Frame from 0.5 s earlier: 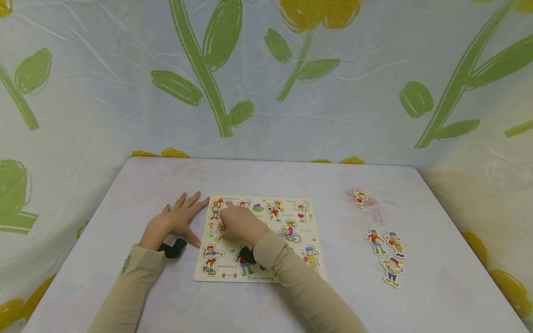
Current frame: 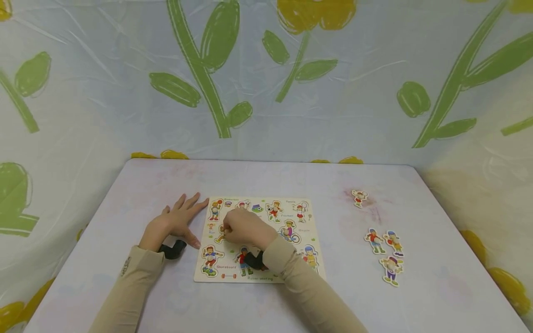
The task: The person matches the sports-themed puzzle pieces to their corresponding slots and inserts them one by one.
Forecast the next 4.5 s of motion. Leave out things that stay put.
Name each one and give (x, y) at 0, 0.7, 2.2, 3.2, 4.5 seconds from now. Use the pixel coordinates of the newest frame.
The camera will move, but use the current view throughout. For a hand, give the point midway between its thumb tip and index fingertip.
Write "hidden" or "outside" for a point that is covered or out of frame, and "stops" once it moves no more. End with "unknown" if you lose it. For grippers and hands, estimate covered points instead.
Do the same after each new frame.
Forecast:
right hand: (240, 235) (242, 236) (337, 210) (383, 225) (377, 241)

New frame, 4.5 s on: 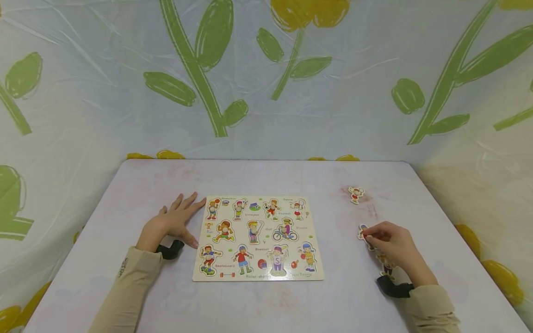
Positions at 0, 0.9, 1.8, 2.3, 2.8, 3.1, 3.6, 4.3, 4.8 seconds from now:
red-shirted roller skater puzzle piece: (366, 236) (351, 235) (338, 238) (330, 232) (318, 228) (309, 225) (284, 227) (252, 245) (243, 257)
right hand: (374, 237) (362, 238) (347, 241) (339, 236) (327, 231) (318, 230) (293, 232) (260, 247) (251, 260)

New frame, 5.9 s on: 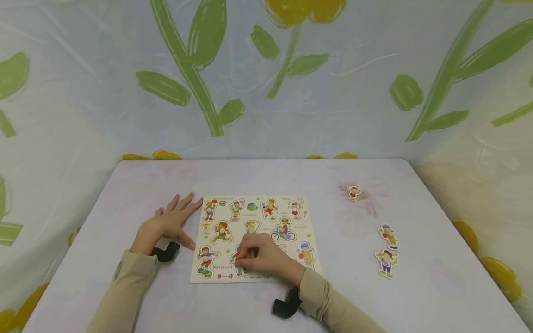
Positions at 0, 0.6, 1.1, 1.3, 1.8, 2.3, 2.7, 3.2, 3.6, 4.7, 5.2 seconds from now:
red-skirted tennis girl puzzle piece: (353, 192) (353, 192) (353, 192) (353, 192) (353, 192) (353, 192) (351, 192) (346, 191) (331, 191) (299, 203) (296, 207)
right hand: (245, 264) (247, 254) (284, 208) (302, 195) (350, 178) (365, 186) (364, 189) (358, 188) (342, 187) (311, 200) (304, 205)

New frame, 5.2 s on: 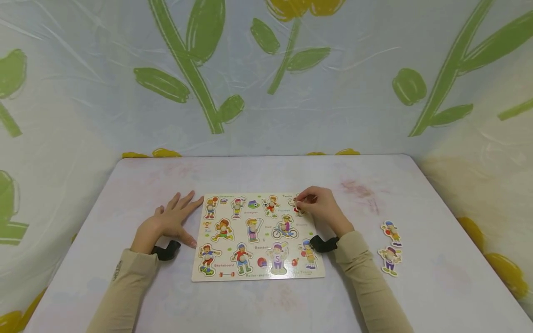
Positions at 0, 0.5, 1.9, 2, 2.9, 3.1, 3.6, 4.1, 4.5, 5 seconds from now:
blue-capped ping-pong player puzzle piece: (391, 233) (391, 233) hidden hidden (391, 234) (391, 232) (391, 232) (381, 224) (353, 229) (327, 241)
right hand: (305, 203) (304, 204) (351, 201) (362, 201) (400, 231) (400, 230) (402, 229) (388, 224) (361, 229) (335, 240)

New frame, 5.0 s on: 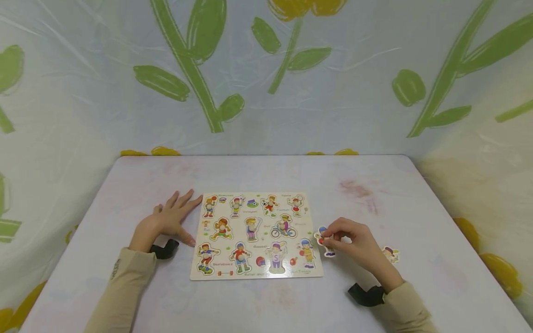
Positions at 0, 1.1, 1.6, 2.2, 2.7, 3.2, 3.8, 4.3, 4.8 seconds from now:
blue-capped ping-pong player puzzle piece: (326, 240) (307, 254) stops
right hand: (333, 240) (312, 251) (312, 252) (312, 253) (321, 247) (342, 237) (376, 235) (394, 249) (392, 258)

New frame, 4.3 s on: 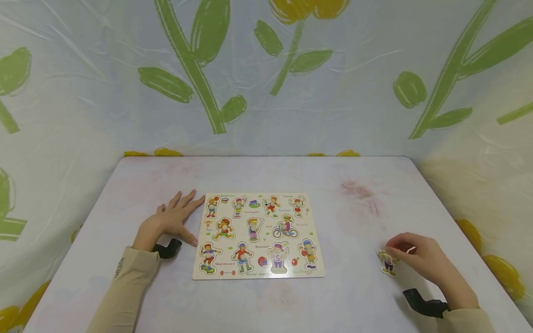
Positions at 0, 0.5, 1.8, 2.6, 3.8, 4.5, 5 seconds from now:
purple-capped baseball player puzzle piece: (389, 262) (388, 261) (354, 240) (319, 233) (280, 257) stops
right hand: (395, 250) (394, 259) (361, 240) (326, 232) (290, 256) (286, 255) (286, 256)

